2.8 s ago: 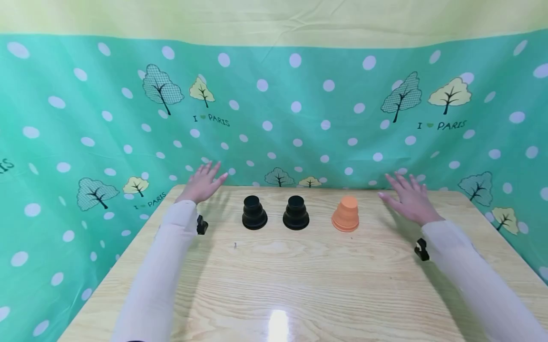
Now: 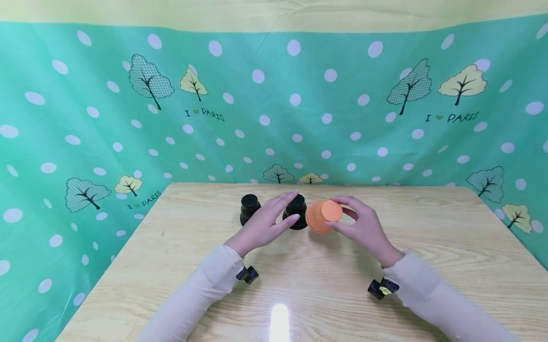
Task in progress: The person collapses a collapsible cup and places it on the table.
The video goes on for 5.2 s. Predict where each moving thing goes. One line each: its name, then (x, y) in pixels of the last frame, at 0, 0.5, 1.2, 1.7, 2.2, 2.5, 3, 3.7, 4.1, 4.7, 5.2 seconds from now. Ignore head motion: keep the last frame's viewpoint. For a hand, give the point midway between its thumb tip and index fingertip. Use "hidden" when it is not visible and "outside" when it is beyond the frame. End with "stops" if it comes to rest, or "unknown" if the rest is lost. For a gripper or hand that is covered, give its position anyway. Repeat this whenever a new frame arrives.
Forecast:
orange collapsible cup: (324, 216) (315, 220) (313, 223) (311, 223) (314, 224) (313, 224) (313, 223) (313, 224) (313, 219) (315, 214) (321, 207)
left hand: (296, 205) (302, 206) (304, 210) (302, 211) (304, 211) (305, 210) (306, 208) (306, 209) (305, 209) (304, 200) (307, 197)
right hand: (327, 213) (319, 223) (316, 230) (317, 227) (318, 207) (316, 209) (316, 209) (315, 210) (316, 210) (322, 202) (330, 195)

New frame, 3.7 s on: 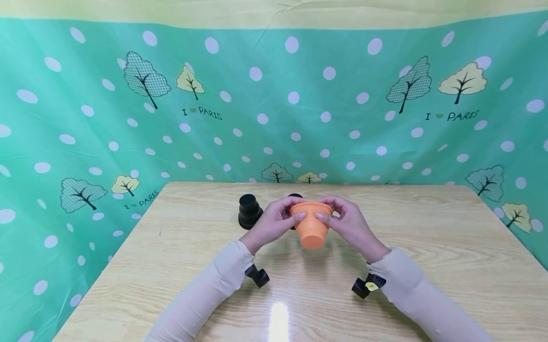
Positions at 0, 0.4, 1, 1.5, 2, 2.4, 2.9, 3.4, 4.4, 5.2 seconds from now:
orange collapsible cup: (312, 224) (312, 219) (314, 214) (320, 206) (316, 207) (314, 216) (315, 224) (315, 220) (315, 212) (313, 223)
left hand: (305, 210) (304, 210) (303, 200) (306, 197) (306, 198) (306, 201) (312, 207) (307, 200) (307, 200) (311, 207)
right hand: (314, 210) (314, 210) (320, 202) (329, 195) (326, 198) (321, 202) (314, 211) (319, 207) (323, 202) (314, 212)

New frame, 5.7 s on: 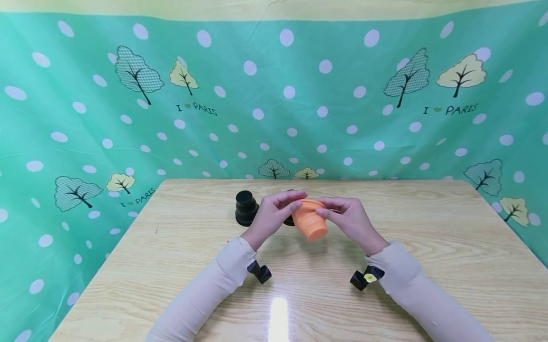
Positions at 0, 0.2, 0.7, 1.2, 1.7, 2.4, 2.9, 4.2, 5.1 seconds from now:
orange collapsible cup: (310, 219) (312, 212) (313, 209) (312, 210) (309, 211) (312, 221) (314, 212) stops
right hand: (313, 206) (318, 200) (321, 197) (320, 197) (316, 202) (310, 208) (318, 199) (321, 195) (321, 196)

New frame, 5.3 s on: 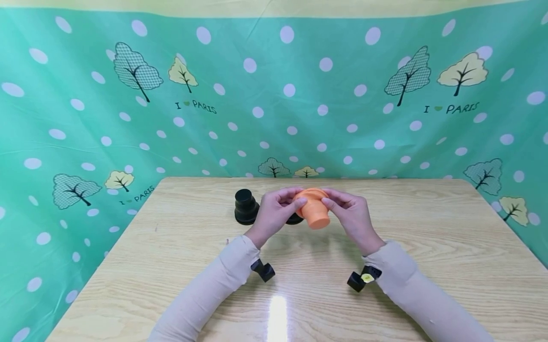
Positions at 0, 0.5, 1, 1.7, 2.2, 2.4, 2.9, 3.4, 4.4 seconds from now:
left hand: (304, 196) (303, 197) (304, 203) (301, 201) (302, 207) (301, 208) (302, 204) (298, 195) (301, 190)
right hand: (320, 194) (319, 196) (316, 199) (312, 204) (307, 204) (306, 206) (307, 204) (308, 197) (318, 189)

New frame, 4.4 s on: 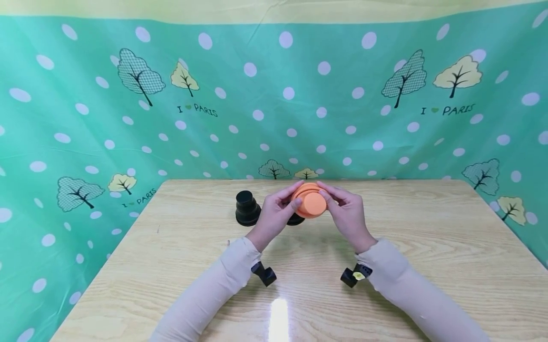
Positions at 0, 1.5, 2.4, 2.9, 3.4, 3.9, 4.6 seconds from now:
orange collapsible cup: (310, 200) (307, 209) (307, 203) (305, 205) (305, 212) (306, 209) (309, 204)
right hand: (317, 189) (303, 206) (309, 198) (305, 202) (303, 205) (306, 202) (314, 193)

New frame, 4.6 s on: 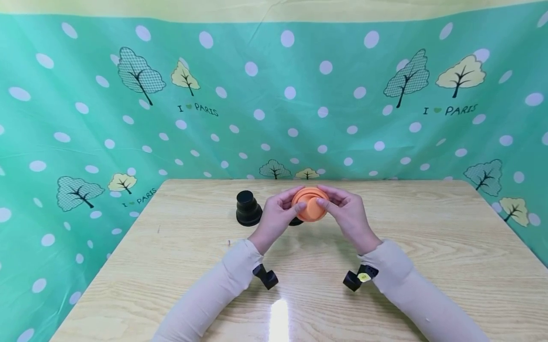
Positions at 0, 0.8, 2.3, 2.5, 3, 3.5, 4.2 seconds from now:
right hand: (315, 193) (307, 201) (316, 193) (315, 195) (315, 196) (314, 197) (307, 203)

